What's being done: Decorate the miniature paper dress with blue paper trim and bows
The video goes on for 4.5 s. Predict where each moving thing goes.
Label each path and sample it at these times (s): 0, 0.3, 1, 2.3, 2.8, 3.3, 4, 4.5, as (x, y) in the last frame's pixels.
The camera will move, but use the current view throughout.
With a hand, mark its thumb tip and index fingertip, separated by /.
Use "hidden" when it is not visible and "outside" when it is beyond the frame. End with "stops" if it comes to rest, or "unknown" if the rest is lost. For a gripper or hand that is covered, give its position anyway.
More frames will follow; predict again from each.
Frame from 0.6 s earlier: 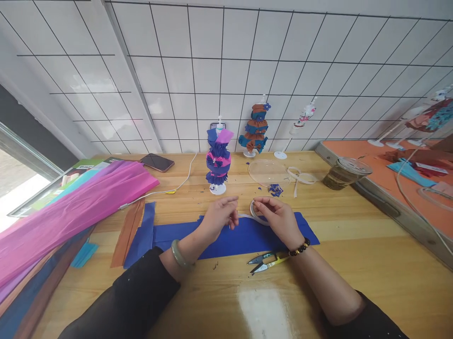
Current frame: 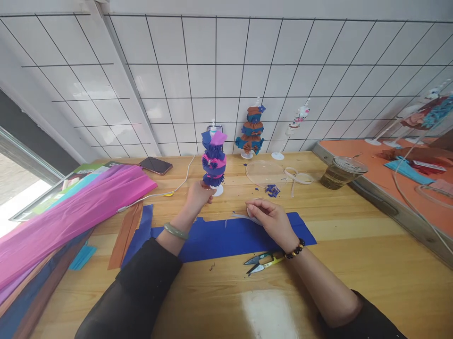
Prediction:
pink and blue paper dress on mini mannequin: (214, 160) (212, 160) (213, 160) (226, 165) (227, 164) stops
left hand: (218, 190)/(212, 188) (219, 187)/(213, 187) (219, 187)/(215, 187) (217, 189)/(204, 180) (222, 186)/(203, 177) stops
right hand: (248, 206)/(246, 207) (250, 205)/(250, 217) (244, 211)/(240, 210) (247, 208)/(244, 211) (235, 200)/(238, 195) (224, 186)/(235, 183) stops

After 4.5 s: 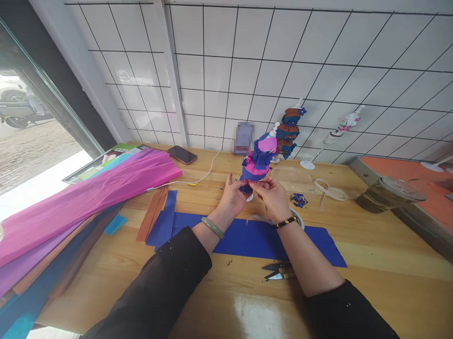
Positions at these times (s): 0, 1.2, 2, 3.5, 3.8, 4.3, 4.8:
short blue paper strip: (168, 211) (168, 211) (168, 211) (168, 211) (168, 211) (168, 211) (179, 192)
left hand: (247, 182)/(231, 172) (248, 184)/(231, 170) (248, 183)/(230, 171) (247, 183)/(235, 170) (243, 182)/(235, 171) (227, 169)/(227, 172) (218, 209)/(217, 210)
right hand: (250, 182)/(263, 183) (250, 184)/(259, 182) (250, 183)/(259, 182) (253, 185)/(262, 182) (253, 185)/(262, 183) (263, 191)/(266, 201) (240, 213)/(237, 217)

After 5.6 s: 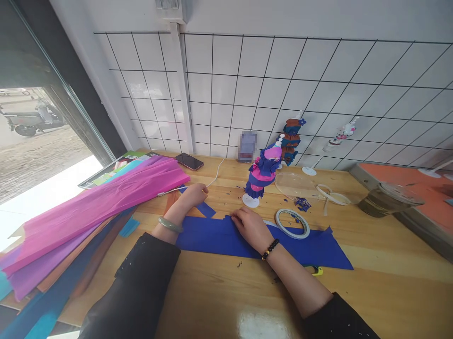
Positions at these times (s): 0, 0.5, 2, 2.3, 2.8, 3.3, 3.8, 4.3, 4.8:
tiny blue paper trim piece: hidden hidden (235, 210) (238, 207) (248, 197) (258, 193) (257, 192) stops
left hand: (204, 196)/(208, 194) (223, 212)/(226, 212) (233, 212)/(230, 215) (238, 211)/(236, 212) (248, 199)/(246, 192) (249, 185)/(252, 187) (253, 187)/(251, 186) (250, 184)/(252, 187) (247, 183)/(251, 184)
right hand: (234, 216)/(231, 218) (233, 217)/(232, 219) (242, 208)/(236, 208) (240, 210)/(237, 209) (253, 200)/(252, 202) (260, 194)/(259, 193) (259, 192)/(261, 189) (259, 190)/(261, 189) (258, 188)/(261, 189)

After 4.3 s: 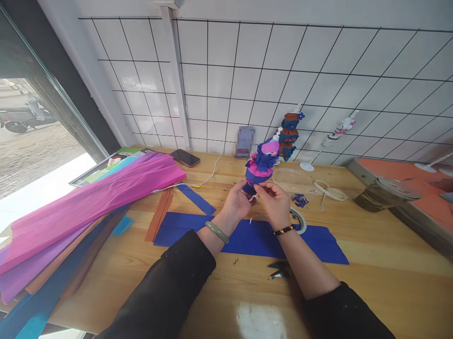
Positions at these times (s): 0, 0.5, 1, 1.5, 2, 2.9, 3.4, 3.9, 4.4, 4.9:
right hand: (255, 186)/(258, 186) (255, 185)/(257, 186) (256, 184)/(258, 186) (255, 186)/(258, 187) (255, 187)/(257, 189) (254, 183)/(261, 183) (263, 185)/(267, 185) (261, 187)/(265, 185) (270, 182)/(272, 183) (285, 146)/(290, 132)

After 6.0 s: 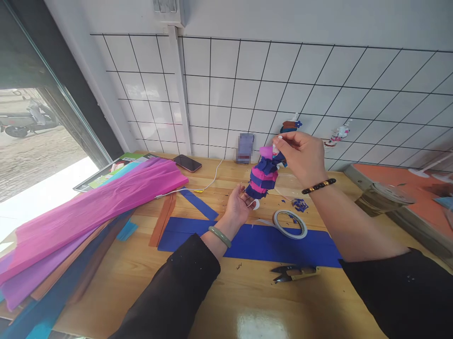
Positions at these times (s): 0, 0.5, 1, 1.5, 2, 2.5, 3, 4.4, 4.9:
left hand: (240, 185)/(245, 188) (254, 193)/(246, 186) (236, 185)/(239, 191) (210, 168)/(211, 169) (209, 161)/(217, 170) (247, 194)/(245, 200) (269, 230)/(265, 221) (279, 240)/(272, 235) (279, 235)/(273, 237)
right hand: (276, 139)/(275, 140) (278, 141)/(278, 136) (310, 191)/(307, 184) (263, 229)/(259, 224) (287, 220)/(287, 234) (273, 225)/(270, 225) (278, 225)/(275, 225) (282, 233)/(275, 214) (283, 230)/(277, 212)

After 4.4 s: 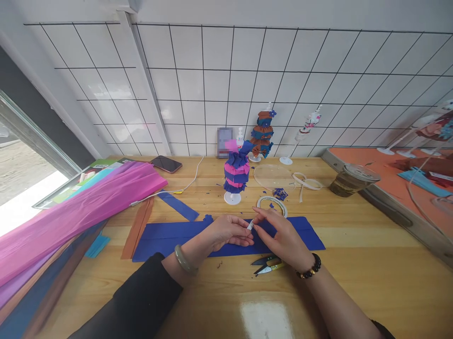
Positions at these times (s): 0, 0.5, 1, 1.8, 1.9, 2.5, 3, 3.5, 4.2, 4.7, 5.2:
yellow-handled thread snips: (270, 265) (270, 265) (270, 265) (270, 265) (270, 265) (270, 265) (275, 270) (272, 229) (265, 226) (264, 228) (271, 253)
left hand: (256, 234)/(250, 230) (256, 229)/(251, 232) (253, 223)/(245, 210) (252, 223)/(251, 223) (254, 221)/(252, 226) (252, 218)/(249, 222) (249, 219)/(249, 217) (255, 230)/(251, 219) (256, 232)/(252, 221) (253, 231)/(252, 219) (248, 227)/(246, 207)
right hand: (259, 226)/(252, 208) (261, 223)/(254, 206) (258, 223)/(251, 207) (258, 223)/(252, 206) (257, 223)/(251, 205) (265, 222)/(260, 204) (293, 286)/(273, 271) (271, 234)/(265, 228) (262, 227)/(259, 231) (262, 231)/(258, 230) (274, 261)/(269, 251)

